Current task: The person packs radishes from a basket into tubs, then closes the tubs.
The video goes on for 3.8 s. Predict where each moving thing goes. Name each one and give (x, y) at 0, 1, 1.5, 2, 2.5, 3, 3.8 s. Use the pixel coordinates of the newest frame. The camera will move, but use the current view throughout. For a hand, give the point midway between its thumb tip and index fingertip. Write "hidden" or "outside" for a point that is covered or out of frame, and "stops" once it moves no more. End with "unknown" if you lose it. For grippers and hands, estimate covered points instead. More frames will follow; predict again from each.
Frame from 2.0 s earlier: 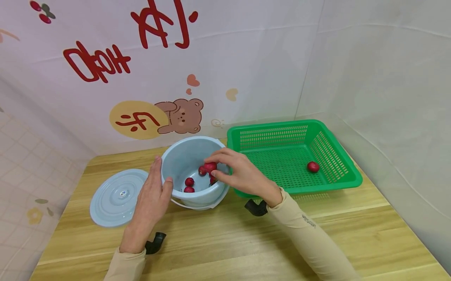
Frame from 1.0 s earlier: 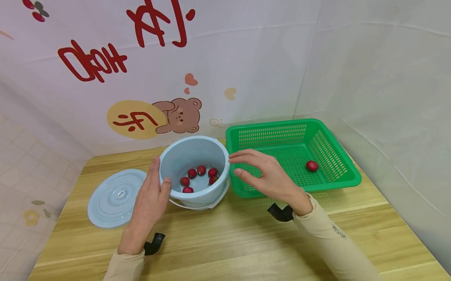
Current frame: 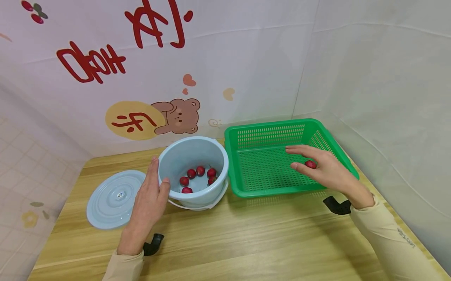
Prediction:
right hand: (291, 160) (302, 163) (302, 165) (305, 167) (304, 171) (304, 167) (308, 159)

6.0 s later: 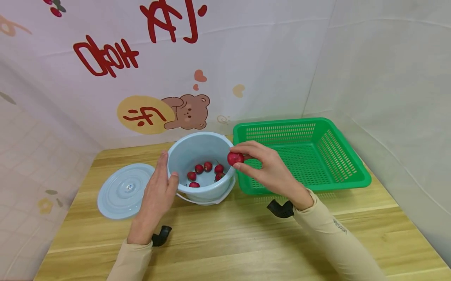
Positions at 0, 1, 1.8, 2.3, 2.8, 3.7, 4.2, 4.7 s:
red radish: (235, 158) (210, 158) hidden hidden hidden hidden hidden hidden
left hand: (170, 162) (170, 162) (167, 162) (148, 170) (126, 179) (91, 188) (91, 188) (94, 186)
right hand: (234, 161) (205, 161) (211, 163) (209, 173) (194, 185) (148, 212) (142, 212) (146, 200)

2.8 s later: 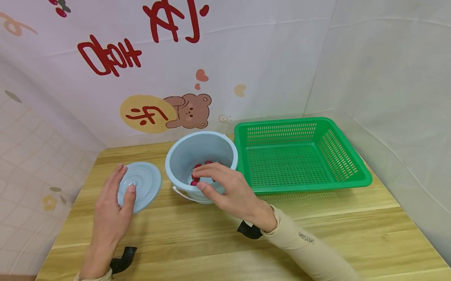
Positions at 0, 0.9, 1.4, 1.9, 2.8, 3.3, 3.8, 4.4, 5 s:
round light blue lid: (133, 187) (133, 187) (133, 187) (133, 187) (130, 187) (127, 189) (112, 192) (101, 190) (103, 187)
left hand: (128, 177) (94, 186) (94, 186) (97, 184) (104, 183) (98, 184) unknown
right hand: (195, 183) (150, 209) (144, 209) (148, 198) (151, 184) (151, 183) (138, 187) (129, 185) (132, 183)

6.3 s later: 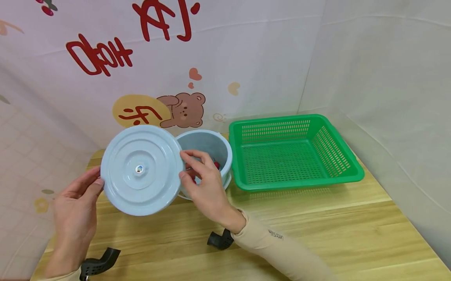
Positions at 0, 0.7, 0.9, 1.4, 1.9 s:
round light blue lid: (142, 169) (166, 162) (172, 159) (184, 157) (191, 155)
left hand: (99, 174) (120, 170) (127, 169) (142, 167) (152, 166)
right hand: (180, 164) (206, 155) (212, 152) (224, 148) (228, 146)

